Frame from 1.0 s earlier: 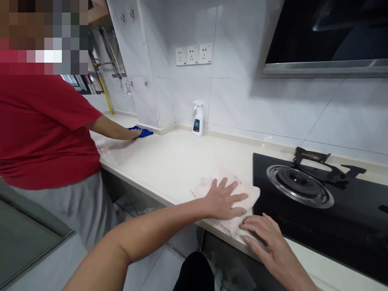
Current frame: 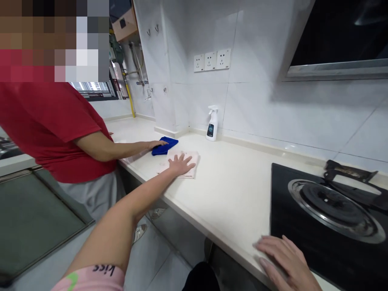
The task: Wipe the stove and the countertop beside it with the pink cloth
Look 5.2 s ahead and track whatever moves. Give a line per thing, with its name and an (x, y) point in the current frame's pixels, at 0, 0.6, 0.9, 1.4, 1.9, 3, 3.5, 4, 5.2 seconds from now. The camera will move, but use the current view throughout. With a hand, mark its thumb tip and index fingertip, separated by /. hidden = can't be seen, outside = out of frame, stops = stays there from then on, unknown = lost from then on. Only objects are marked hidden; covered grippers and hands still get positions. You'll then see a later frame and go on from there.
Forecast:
pink cloth: (181, 165) (238, 197) (233, 211) (167, 176) (176, 191) (257, 244) outside outside (375, 259)
left hand: (195, 164)/(191, 157) (267, 208)/(258, 188) (256, 223)/(252, 200) (180, 175)/(177, 166) (189, 192)/(187, 181) (226, 210)/(228, 206) (236, 215)/(231, 204) (234, 213)/(232, 204) (230, 208)/(228, 199)

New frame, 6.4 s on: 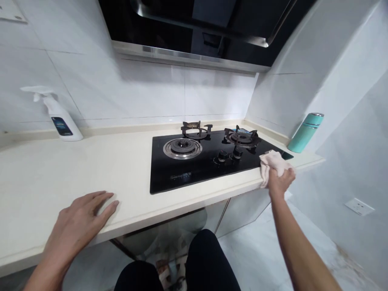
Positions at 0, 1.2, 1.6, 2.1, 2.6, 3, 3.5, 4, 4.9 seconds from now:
pink cloth: (273, 167) (240, 187) (165, 210) (135, 225) (254, 178) (257, 178) (150, 215) (138, 225) outside
left hand: (112, 204)/(111, 197) (113, 204)/(113, 198) (115, 205)/(114, 197) (105, 206)/(110, 201) (112, 204)/(112, 198) (117, 203)/(115, 197) (115, 202)/(116, 199) (151, 235)/(150, 205) (33, 283)/(25, 246)
right hand: (262, 171)/(276, 164) (244, 192)/(244, 178) (168, 224)/(167, 198) (142, 235)/(138, 213) (260, 187)/(258, 171) (258, 187)/(255, 171) (148, 230)/(144, 209) (163, 200)/(159, 193) (181, 193)/(179, 181)

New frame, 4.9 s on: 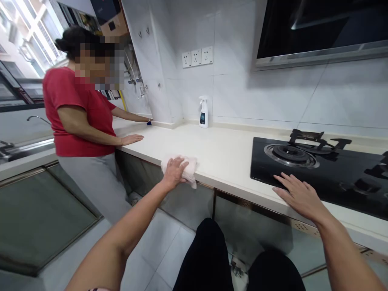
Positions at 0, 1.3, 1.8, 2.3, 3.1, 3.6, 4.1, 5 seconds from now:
pink cloth: (181, 170) (231, 188) (165, 165) (186, 171) (237, 190) (207, 180) (213, 180) (259, 182)
left hand: (186, 180)/(188, 163) (239, 199)/(240, 184) (171, 173)/(171, 158) (197, 181)/(193, 165) (245, 202)/(250, 185) (215, 185)/(216, 170) (221, 172)/(223, 169) (248, 160)/(247, 154)
right hand: (275, 188)/(274, 177) (277, 188)/(274, 178) (274, 188)/(273, 178) (273, 186)/(272, 177) (277, 182)/(271, 176) (273, 184)/(271, 175) (272, 185)/(271, 176) (276, 174)/(273, 167)

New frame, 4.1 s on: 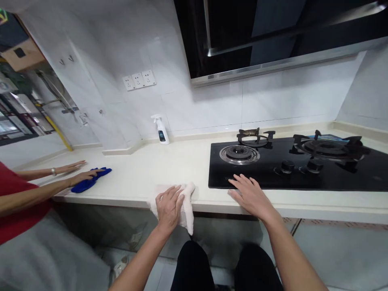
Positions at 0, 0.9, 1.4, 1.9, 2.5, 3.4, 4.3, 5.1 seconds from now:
pink cloth: (176, 206) (219, 193) (239, 186) (260, 164) (287, 190) (346, 172) (303, 159) (262, 162)
left hand: (181, 195)/(185, 190) (206, 173)/(206, 167) (194, 182)/(193, 174) (194, 181)/(193, 173) (192, 181)/(192, 173) (192, 180)/(192, 174) (194, 179)/(193, 174) (195, 179)/(194, 173)
right hand: (230, 192)/(229, 182) (228, 182)/(226, 175) (226, 179)/(225, 177) (251, 153)/(255, 152) (274, 187)/(274, 178) (325, 160)/(325, 156) (292, 155)/(299, 155) (253, 165)/(252, 160)

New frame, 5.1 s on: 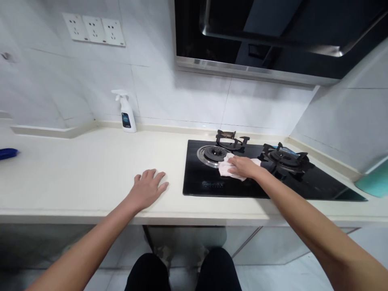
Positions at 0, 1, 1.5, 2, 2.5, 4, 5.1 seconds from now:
pink cloth: (237, 167) (206, 185) (206, 185) (206, 185) (202, 186) (301, 196) (176, 203)
left hand: (165, 183)/(164, 175) (167, 185)/(166, 176) (167, 184)/(165, 176) (168, 185)/(166, 176) (165, 185)/(164, 176) (163, 189)/(162, 179) (152, 184)/(155, 178)
right hand: (229, 170)/(228, 165) (193, 269)/(185, 265) unknown

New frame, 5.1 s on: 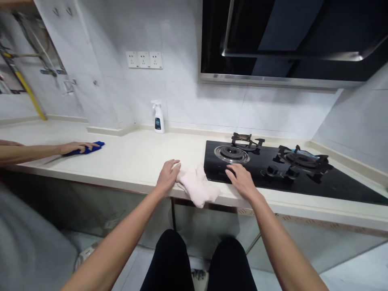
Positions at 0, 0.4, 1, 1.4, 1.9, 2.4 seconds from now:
pink cloth: (197, 185) (202, 183) (160, 183) (126, 176) (215, 192) (225, 192)
left hand: (181, 167)/(181, 165) (227, 197)/(220, 188) (164, 185)/(165, 179) (131, 176)/(132, 172) (224, 209)/(225, 193) (234, 210)/(232, 190)
right hand: (227, 171)/(225, 167) (232, 179)/(230, 173) (232, 180)/(230, 174) (232, 180)/(229, 174) (233, 180)/(230, 174) (237, 182)/(232, 176)

